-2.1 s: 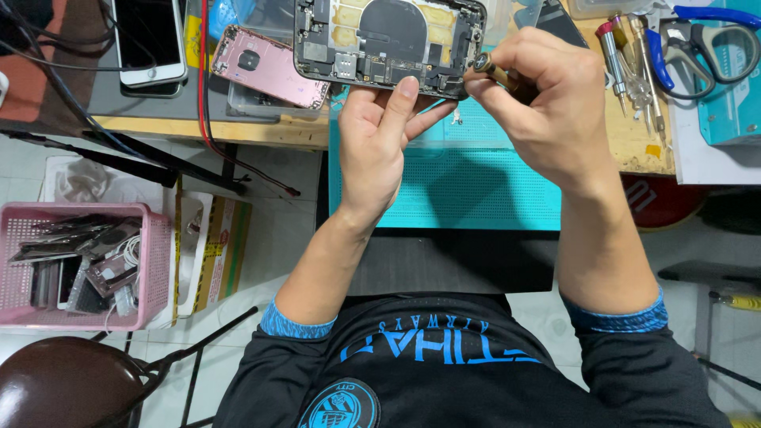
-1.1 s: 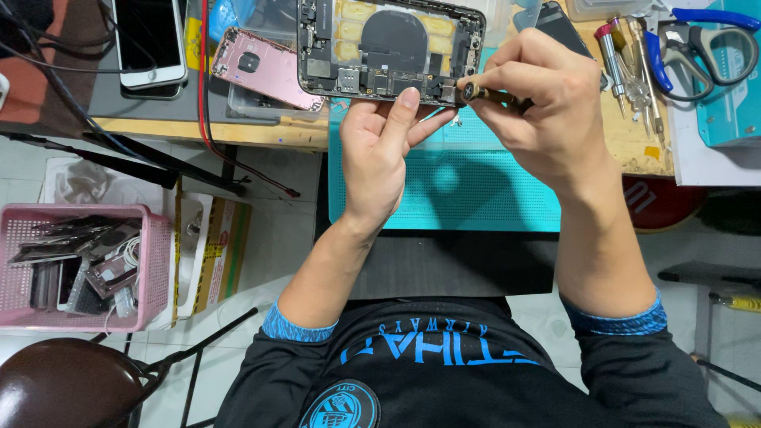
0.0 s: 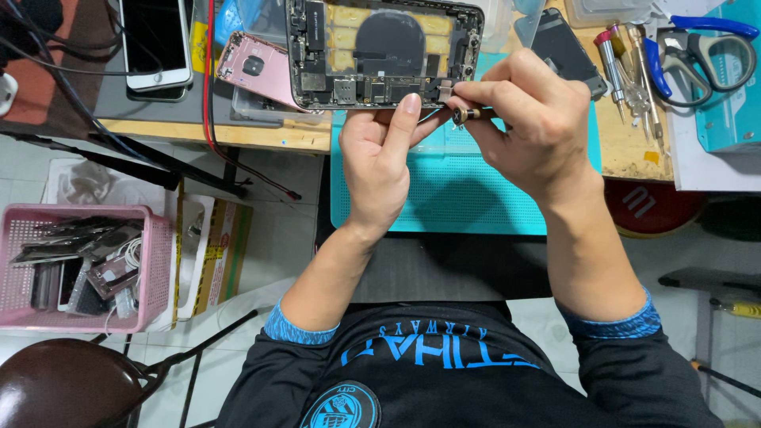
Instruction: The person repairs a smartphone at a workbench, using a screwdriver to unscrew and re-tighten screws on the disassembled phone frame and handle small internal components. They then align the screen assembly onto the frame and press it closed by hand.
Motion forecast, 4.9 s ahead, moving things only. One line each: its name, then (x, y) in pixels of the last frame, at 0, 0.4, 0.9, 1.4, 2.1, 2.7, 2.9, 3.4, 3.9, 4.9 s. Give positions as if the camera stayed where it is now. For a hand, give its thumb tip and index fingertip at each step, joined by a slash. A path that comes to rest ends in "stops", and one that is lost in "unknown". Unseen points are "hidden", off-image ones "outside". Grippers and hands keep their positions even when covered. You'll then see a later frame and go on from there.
open smartphone frame with exposed internals: (385, 57) (383, 56) (372, 55) (371, 51) (374, 52) (370, 51) (394, 52) (450, 138) (434, 146) (436, 150)
brass-colored precision screwdriver: (477, 114) (466, 119) (466, 127) (491, 88) (485, 84) (485, 73) (518, 53) (539, 60) (528, 65) (514, 74)
left hand: (410, 99)/(428, 85) (413, 101)/(422, 86) (422, 97)/(409, 84) (421, 92)/(410, 77) (425, 90)/(410, 76) (430, 84)/(418, 75) (378, 97)/(392, 58) (474, 118)/(470, 92) (460, 103)/(458, 91) (458, 110)/(455, 94)
right hand: (457, 103)/(467, 92) (455, 104)/(460, 88) (447, 100)/(453, 90) (454, 94)/(458, 82) (448, 97)/(455, 89) (449, 79)/(452, 71) (479, 63)/(478, 51) (497, 88)/(493, 72) (486, 85)/(483, 77) (473, 88)/(476, 82)

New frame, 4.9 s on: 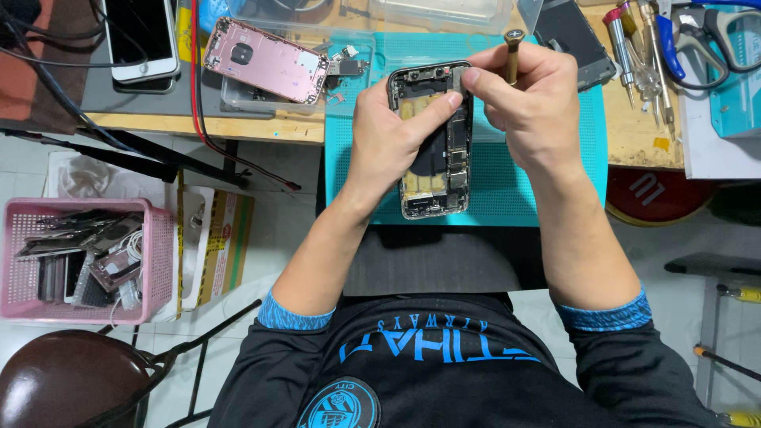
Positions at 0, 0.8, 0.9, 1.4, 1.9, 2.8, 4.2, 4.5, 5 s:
brass-colored precision screwdriver: (512, 58) (512, 60) (511, 60) (500, 70) (499, 66) (500, 62) stops
left hand: (454, 98)/(450, 81) (453, 99)/(449, 84) (453, 98)/(447, 83) (449, 99)/(444, 83) (447, 97)/(439, 87) (447, 92)/(440, 78) (434, 93)/(436, 87) stops
right hand: (469, 74)/(473, 68) (467, 79)/(468, 71) (466, 77)/(467, 73) (461, 79)/(460, 72) (460, 76)/(458, 72) (457, 72)/(455, 65) (466, 81)/(469, 73) (464, 83)/(469, 80) (458, 84)/(468, 83)

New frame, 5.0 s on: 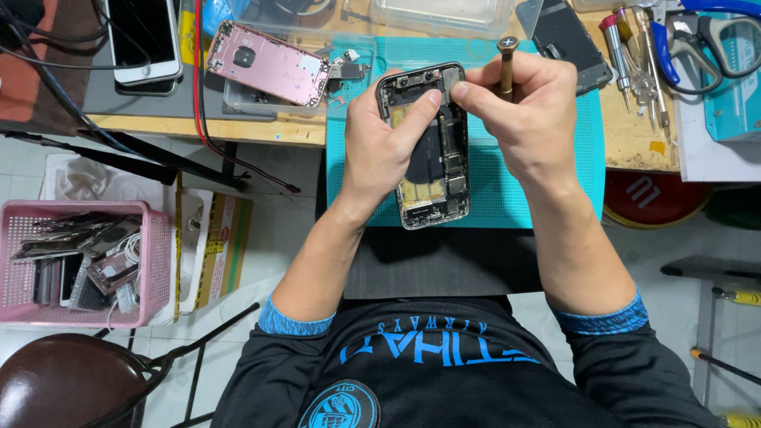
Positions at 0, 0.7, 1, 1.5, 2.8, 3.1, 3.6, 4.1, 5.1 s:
open smartphone frame with exposed internals: (426, 145) (413, 133) (419, 118) (420, 120) (430, 139) (430, 141) (429, 143) (428, 142) (419, 136)
brass-colored precision screwdriver: (507, 67) (547, 37) (574, 63) (549, 87) (536, 70) (535, 70) (530, 75) (528, 79) (567, 47)
left hand: (437, 96)/(434, 95) (428, 82)/(424, 75) (436, 68)/(431, 61) (438, 74)/(416, 44) (445, 92)/(415, 36) (447, 93)/(417, 38) (447, 94)/(417, 39) (445, 93)/(416, 40) (432, 89)/(401, 36)
right hand: (460, 88)/(470, 88) (540, 43)/(514, 56) (589, 37)/(560, 57) (519, 100)/(525, 89) (504, 75)/(524, 61) (502, 75)/(522, 59) (493, 80)/(515, 66) (486, 81)/(509, 68) (535, 52)/(532, 55)

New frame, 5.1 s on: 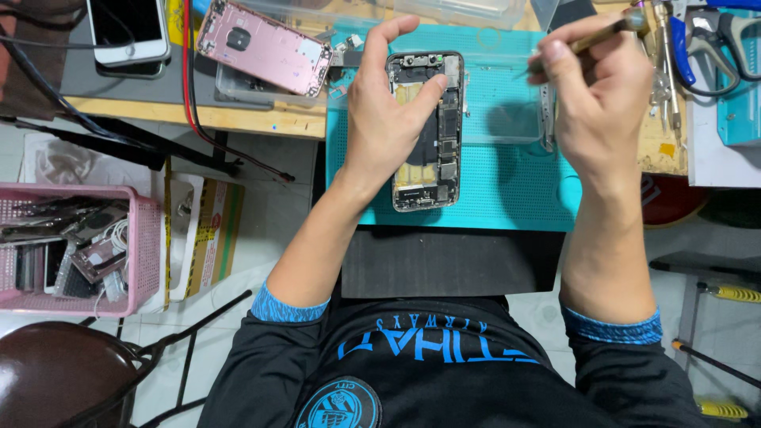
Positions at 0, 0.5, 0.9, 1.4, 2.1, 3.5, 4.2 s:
open smartphone frame with exposed internals: (426, 131) (428, 130) (446, 123) (448, 133) (444, 137) (395, 90) (462, 53)
brass-colored precision screwdriver: (589, 40) (538, 37) (501, 70) (501, 72) (493, 83) (522, 74) (505, 85)
left hand: (441, 81)/(411, 22) (447, 80)/(420, 21) (468, 73)/(454, 5) (458, 72)/(461, 11) (452, 75)/(451, 17) (364, 33)/outside (448, 40)/(455, 20)
right hand: (554, 45)/(550, 48) (512, 51)/(504, 58) (492, 71)/(498, 57) (488, 94)/(505, 66) (483, 99)/(490, 70) (517, 81)/(516, 74) (471, 103)/(516, 21)

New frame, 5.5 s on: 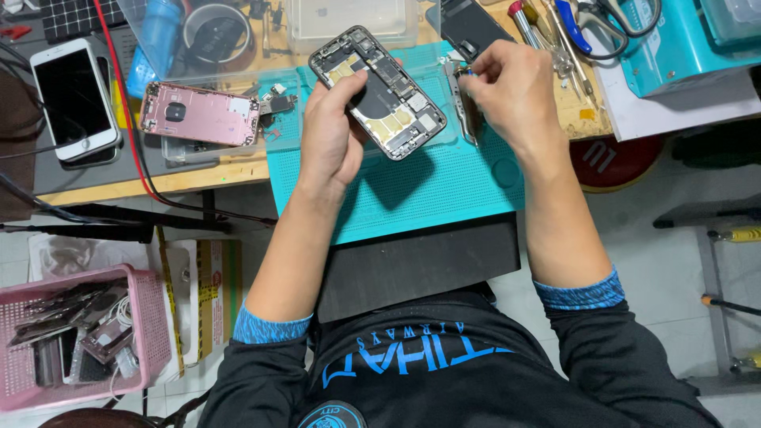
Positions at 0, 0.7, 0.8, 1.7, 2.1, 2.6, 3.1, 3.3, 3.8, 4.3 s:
open smartphone frame with exposed internals: (377, 93) (386, 94) (386, 93) (353, 101) (335, 89) (347, 90) (349, 96) (349, 99) (358, 110) (357, 107)
brass-colored precision screwdriver: (466, 74) (469, 112) stops
black phone screen assembly: (474, 29) (479, 26) (486, 17) (398, 70) (344, 82) (323, 96) (321, 101) (320, 105) (329, 117) (326, 115)
left hand: (359, 74)/(369, 53) (368, 86)/(372, 63) (369, 86)/(373, 63) (333, 100)/(336, 64) (265, 85)/(332, 54) (280, 88)/(341, 57) (283, 94)/(338, 63) (286, 96)/(329, 58) (287, 96)/(312, 59) (294, 97)/(317, 50)
right hand: (471, 75)/(479, 67) (481, 73)/(504, 1) (489, 68)/outside (431, 47)/(390, 59) (390, 125)/(401, 62) (370, 143)/(370, 78) (368, 147)/(361, 83) (368, 149)/(358, 89) (381, 153)/(348, 100) (388, 150)/(348, 102)

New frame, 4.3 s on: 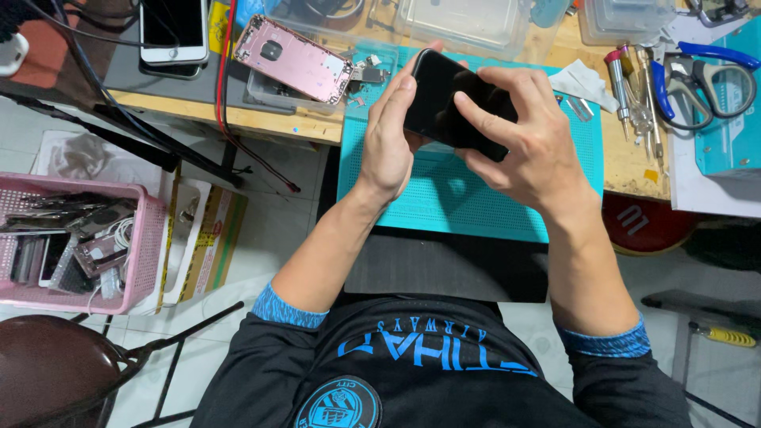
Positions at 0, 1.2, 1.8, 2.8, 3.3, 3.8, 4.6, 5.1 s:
open smartphone frame with exposed internals: (458, 106) (458, 103) (450, 100) (464, 89) (462, 91) (452, 82) (440, 87) (429, 94)
black phone screen assembly: (460, 105) (461, 103) (450, 101) (461, 115) (460, 111) (456, 94) (443, 85) hidden
left hand: (404, 79)/(437, 42) (442, 87)/(443, 67) (401, 71)/(421, 61) (398, 99)/(421, 81) (405, 92)/(416, 72) (385, 88)/(398, 69) (446, 134)/(423, 13) (421, 129)/(421, 35)
right hand: (467, 154)/(456, 99) (463, 147)/(453, 106) (457, 141)/(457, 91) (534, 111)/(544, 87) (535, 116)/(540, 100) (511, 114)/(541, 95) (467, 155)/(480, 89) (528, 128)/(519, 71)

